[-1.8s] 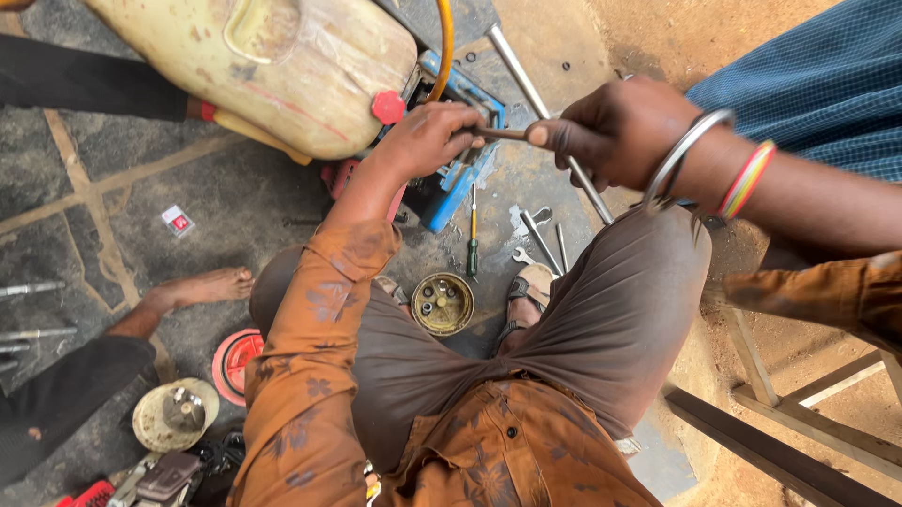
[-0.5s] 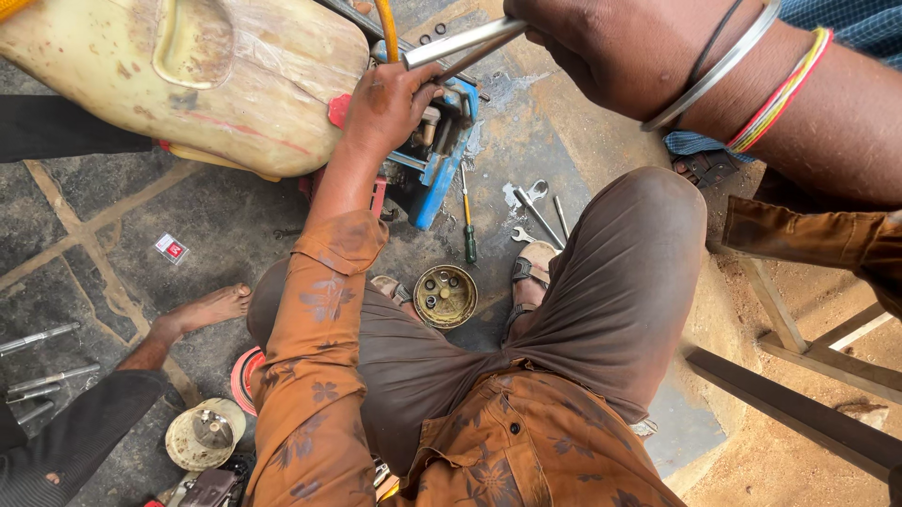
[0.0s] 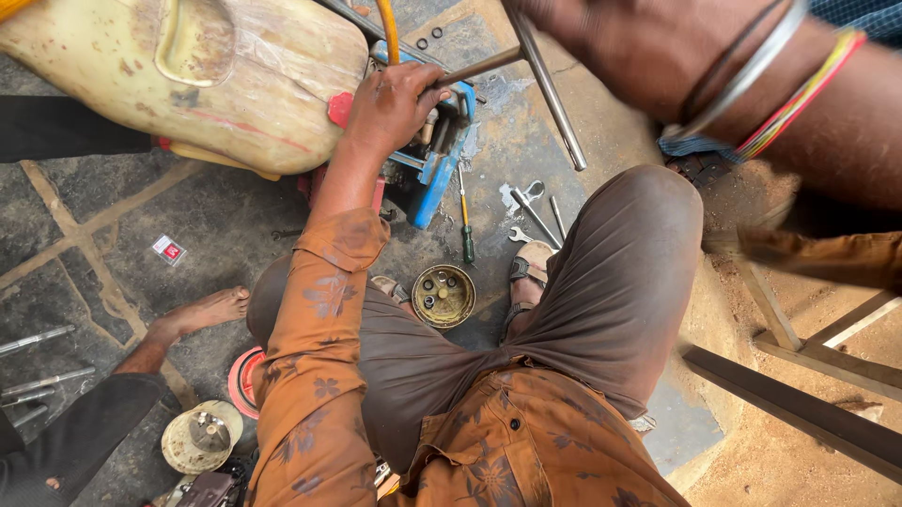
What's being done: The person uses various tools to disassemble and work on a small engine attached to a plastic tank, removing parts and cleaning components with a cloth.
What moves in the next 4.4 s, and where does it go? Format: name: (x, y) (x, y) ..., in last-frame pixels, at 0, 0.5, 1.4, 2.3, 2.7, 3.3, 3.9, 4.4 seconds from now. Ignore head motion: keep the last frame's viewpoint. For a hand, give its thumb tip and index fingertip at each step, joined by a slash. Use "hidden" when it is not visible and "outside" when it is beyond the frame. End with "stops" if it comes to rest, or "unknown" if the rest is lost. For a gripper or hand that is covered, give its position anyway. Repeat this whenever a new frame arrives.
metal T-handle socket wrench: (505, 58) (492, 68) (543, 71) (576, 89) (567, 108) (556, 115) (566, 114) (572, 117)
left hand: (448, 92)/(439, 74) (451, 94)/(445, 79) (452, 96)/(444, 90) (465, 94)/(472, 92) (456, 111)/(456, 105) stops
right hand: (521, 58)/(529, 57) (564, 33)/(524, 10) (558, 52)/(538, 14) (604, 116)/(570, 90) (618, 130)/(547, 112) (583, 175)/(544, 125) (620, 135)/(547, 132) (583, 174)/(558, 126)

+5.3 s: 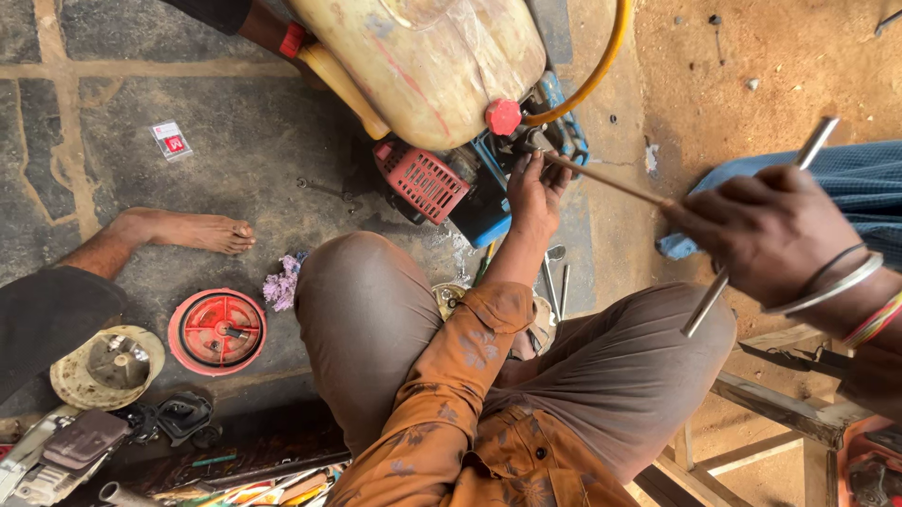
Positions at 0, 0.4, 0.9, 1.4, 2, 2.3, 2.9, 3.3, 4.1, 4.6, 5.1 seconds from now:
metal T-handle socket wrench: (648, 197) (667, 199) (656, 190) (664, 191) (669, 219) (659, 198) (658, 197) (667, 192) (652, 200) (648, 207) (667, 198)
left hand: (535, 151)/(538, 146) (542, 146)/(543, 143) (536, 149)/(540, 144) (546, 145)/(546, 144) (556, 153)/(559, 147) (546, 152)/(550, 147) (547, 148)/(540, 141) (555, 149)/(547, 141) (544, 148)/(542, 148) (542, 148)/(545, 148) (555, 144)/(561, 143)
right hand: (703, 232)/(663, 204) (694, 245)/(690, 196) (707, 243)/(685, 194) (704, 245)/(688, 199) (712, 272)/(700, 226) (730, 233)/(685, 195) (691, 240)/(689, 201) (737, 242)/(697, 193) (682, 246)/(669, 205) (689, 250)/(669, 212) (736, 248)/(694, 206)

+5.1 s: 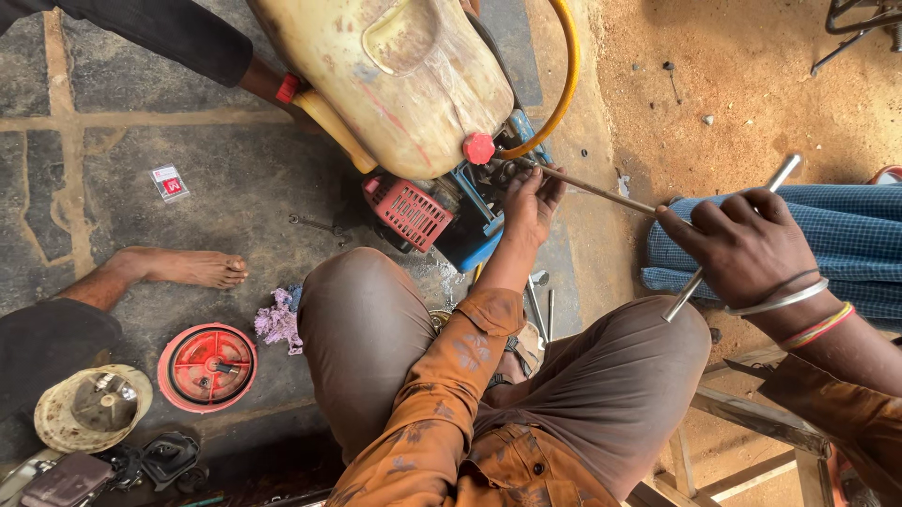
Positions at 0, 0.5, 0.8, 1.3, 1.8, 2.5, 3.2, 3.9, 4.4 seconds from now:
metal T-handle socket wrench: (641, 208) (631, 205) (634, 205) (633, 209) (623, 190) (614, 179) (626, 185) (610, 201) (617, 198)
left hand: (537, 170)/(542, 169) (540, 192)/(533, 159) (534, 186)/(533, 168) (529, 187)/(527, 168) (525, 177)/(525, 159) (525, 174)/(518, 159) stops
right hand: (704, 245)/(661, 210) (656, 242)/(659, 211) (658, 231)/(672, 211) (667, 233)/(688, 221) (665, 191)/(674, 179) (771, 140)/(716, 116) (682, 229)/(713, 139) (664, 231)/(655, 208) (658, 224)/(657, 196)

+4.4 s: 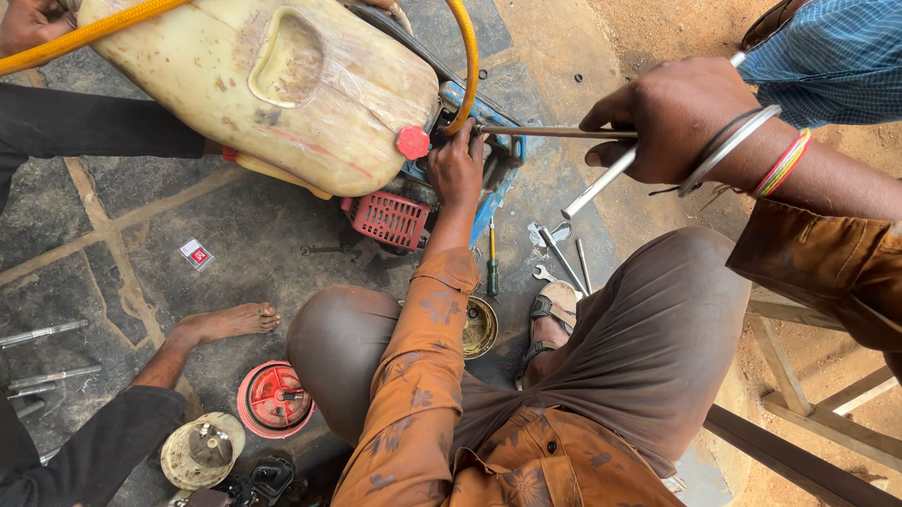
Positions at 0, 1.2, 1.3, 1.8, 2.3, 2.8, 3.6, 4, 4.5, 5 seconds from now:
metal T-handle socket wrench: (575, 134) (567, 134) (566, 134) (569, 176) (573, 162) (569, 156) (567, 159) (577, 145) (593, 160) (594, 152)
left hand: (482, 137)/(471, 121) (479, 140)/(468, 123) (478, 140)/(469, 124) (507, 156)/(503, 132) (506, 147)/(508, 125) (487, 147)/(456, 129) (483, 150)/(467, 136) (494, 148)/(478, 126) (476, 150)/(484, 144) (487, 142)/(491, 137)
right hand: (601, 161)/(593, 128) (601, 168)/(585, 138) (605, 170)/(585, 139) (619, 203)/(577, 182) (631, 182)/(574, 161) (631, 176)/(573, 150) (597, 187)/(565, 159) (616, 164)/(605, 129) (616, 166)/(606, 171) (653, 180)/(631, 146)

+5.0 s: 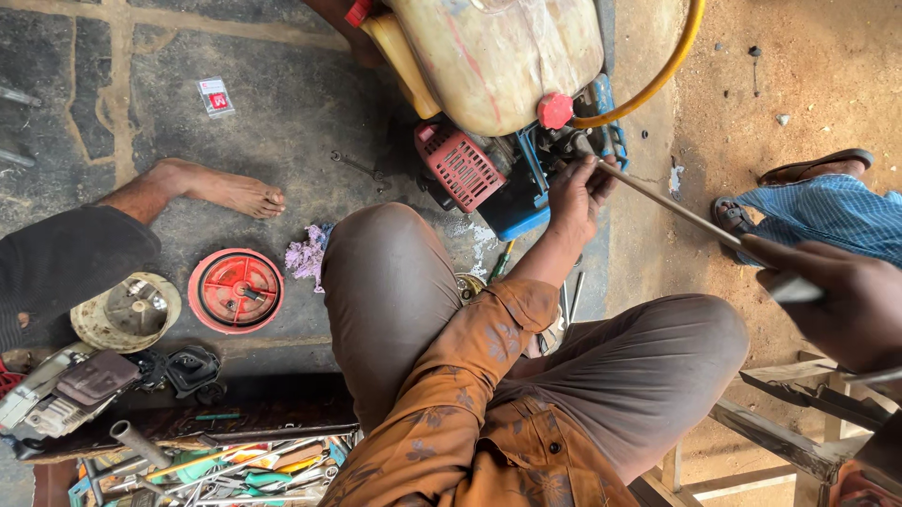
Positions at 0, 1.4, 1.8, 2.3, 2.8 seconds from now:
metal T-handle socket wrench: (702, 225) (709, 286) (678, 344) (682, 296) (693, 333)
left hand: (591, 160)/(596, 158) outside outside outside (408, 7)/outside
right hand: (767, 278)/(756, 240) (752, 310)/(763, 289) (720, 332)/(714, 301) (704, 291)/(710, 269) (718, 325)/(725, 301)

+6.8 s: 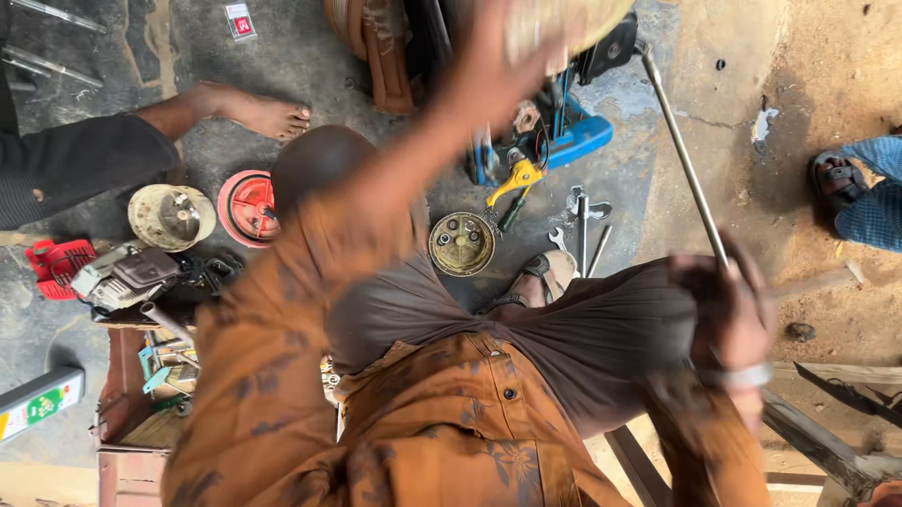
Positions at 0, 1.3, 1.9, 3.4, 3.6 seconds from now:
metal T-handle socket wrench: (696, 190) (630, 225) (640, 252) (650, 267) (656, 272)
engine sprayer with yellowish plastic tank: (521, 49) (515, 90) stops
left hand: (575, 115)/(562, 60) (631, 219)/(673, 243) (642, 228)/(659, 254) (644, 237)/(670, 256) (656, 254)/(682, 270)
right hand: (725, 262)/(719, 230) (658, 287)/(660, 245) (723, 299)/(686, 286) (731, 326)/(788, 280) (683, 324)/(679, 297)

